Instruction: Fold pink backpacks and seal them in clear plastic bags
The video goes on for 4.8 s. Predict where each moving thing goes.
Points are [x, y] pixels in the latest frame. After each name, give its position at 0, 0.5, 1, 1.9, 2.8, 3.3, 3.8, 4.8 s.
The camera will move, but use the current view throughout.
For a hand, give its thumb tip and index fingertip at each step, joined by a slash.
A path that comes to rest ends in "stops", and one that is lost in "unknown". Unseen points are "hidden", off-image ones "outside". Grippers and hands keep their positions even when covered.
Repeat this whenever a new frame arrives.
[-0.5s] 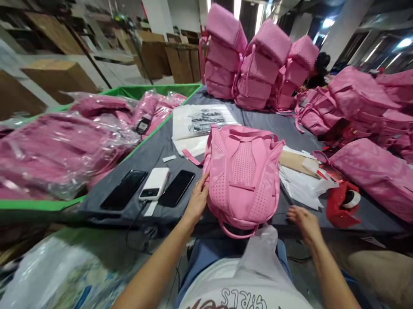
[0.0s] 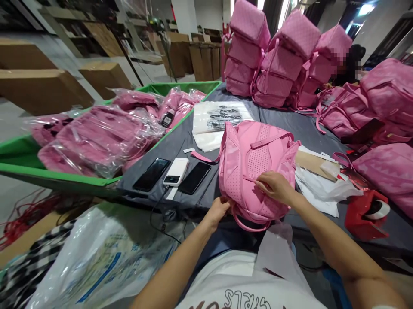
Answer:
pink camouflage backpack: [257, 172] [241, 169] [218, 177] [226, 176] [261, 181] [266, 179] [258, 179] [289, 156]
left hand: [239, 198]/[234, 205] [228, 219]/[225, 224] [209, 203]/[210, 202] [220, 222]/[215, 205] [236, 197]/[220, 171] [242, 133]/[232, 130] [212, 127]/[209, 130] [249, 133]/[243, 135]
right hand: [254, 184]/[255, 189] [253, 189]/[260, 198] [238, 206]/[243, 201] [229, 187]/[234, 185] [261, 214]/[258, 195] [254, 195]/[248, 191] [249, 148]/[242, 145] [259, 205]/[261, 211]

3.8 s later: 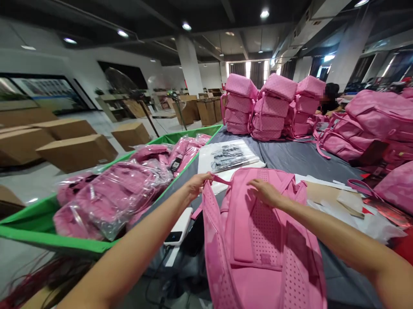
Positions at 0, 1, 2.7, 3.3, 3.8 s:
pink camouflage backpack: [265, 240] [265, 224] [272, 238] [269, 247] [274, 241]
left hand: [214, 174]/[211, 177] [251, 172]/[245, 174] [298, 278]/[289, 278] [260, 211]/[260, 209] [245, 176]/[243, 174]
right hand: [253, 188]/[245, 186] [275, 270]/[278, 277] [305, 166]/[303, 175] [318, 166]/[312, 174] [319, 173]/[313, 181]

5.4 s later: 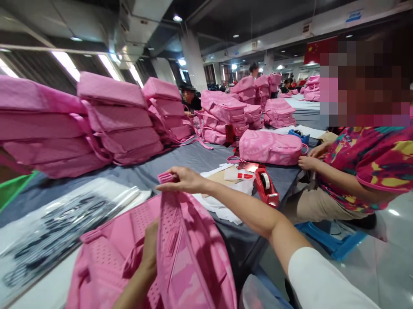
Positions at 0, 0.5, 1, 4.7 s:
pink camouflage backpack: [155, 257] [166, 297] [165, 283] [187, 272]
right hand: [144, 191]/[162, 184] [138, 211]/[149, 201] [151, 211]/[155, 198] unknown

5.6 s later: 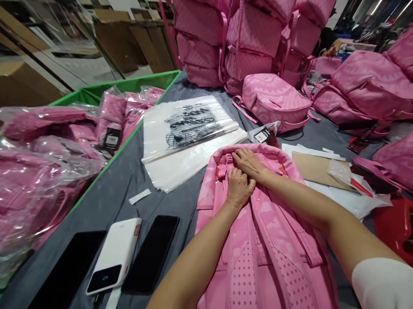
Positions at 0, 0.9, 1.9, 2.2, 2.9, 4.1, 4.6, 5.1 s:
pink camouflage backpack: [265, 227] [258, 229] [257, 213] [257, 219] [257, 243] [258, 237] [260, 221] [260, 221]
left hand: [250, 178]/[249, 179] [248, 176]/[246, 167] [268, 244]/[262, 247] [259, 226]/[266, 217] [258, 244]/[261, 217] [198, 166]/[200, 162] [180, 163]/[180, 166] [177, 123]/[180, 131]
right hand: [236, 158]/[232, 157] [233, 155]/[230, 154] [265, 203]/[252, 192] [257, 292]/[254, 280] [254, 277]/[252, 267] [237, 197]/[233, 182] [239, 197]/[233, 183] [240, 195]/[236, 182]

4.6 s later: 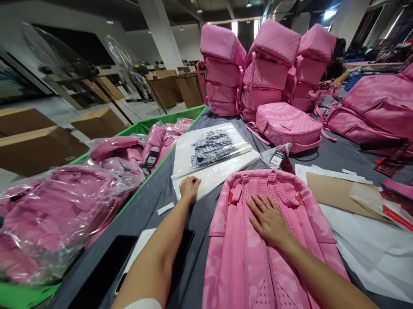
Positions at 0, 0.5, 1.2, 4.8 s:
pink camouflage backpack: [271, 245] [271, 245] [273, 264] [261, 295]
clear plastic bag with black print: [212, 148] [216, 146] [211, 161] [257, 226]
left hand: [200, 181]/[199, 184] [201, 148]/[202, 154] [201, 200]/[198, 200] [190, 249]/[193, 254]
right hand: [250, 217]/[245, 202] [252, 215]/[247, 201] [255, 162]/[251, 163] [353, 282]/[331, 250]

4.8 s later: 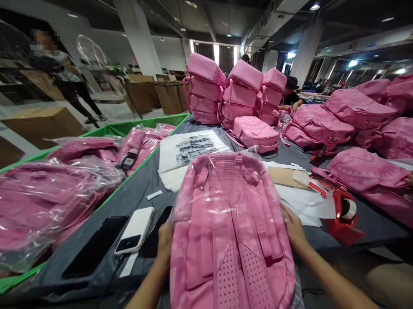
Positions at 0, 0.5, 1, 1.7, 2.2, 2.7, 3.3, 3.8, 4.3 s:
pink camouflage backpack: [231, 236] [232, 237] [228, 202] [226, 185] stops
clear plastic bag with black print: [229, 193] [232, 238] [229, 208] [224, 202] stops
red and black hang tags: hidden hidden hidden [258, 242] [263, 252] [248, 248] [273, 259] [267, 253] [263, 262]
right hand: [281, 213]/[275, 204] [293, 270]/[288, 272] [273, 229]/[270, 235] [265, 243]/[262, 221] [290, 249]/[279, 236] [284, 245]/[271, 231] [277, 246]/[270, 248] [279, 243]/[280, 255] [282, 273]/[287, 282]

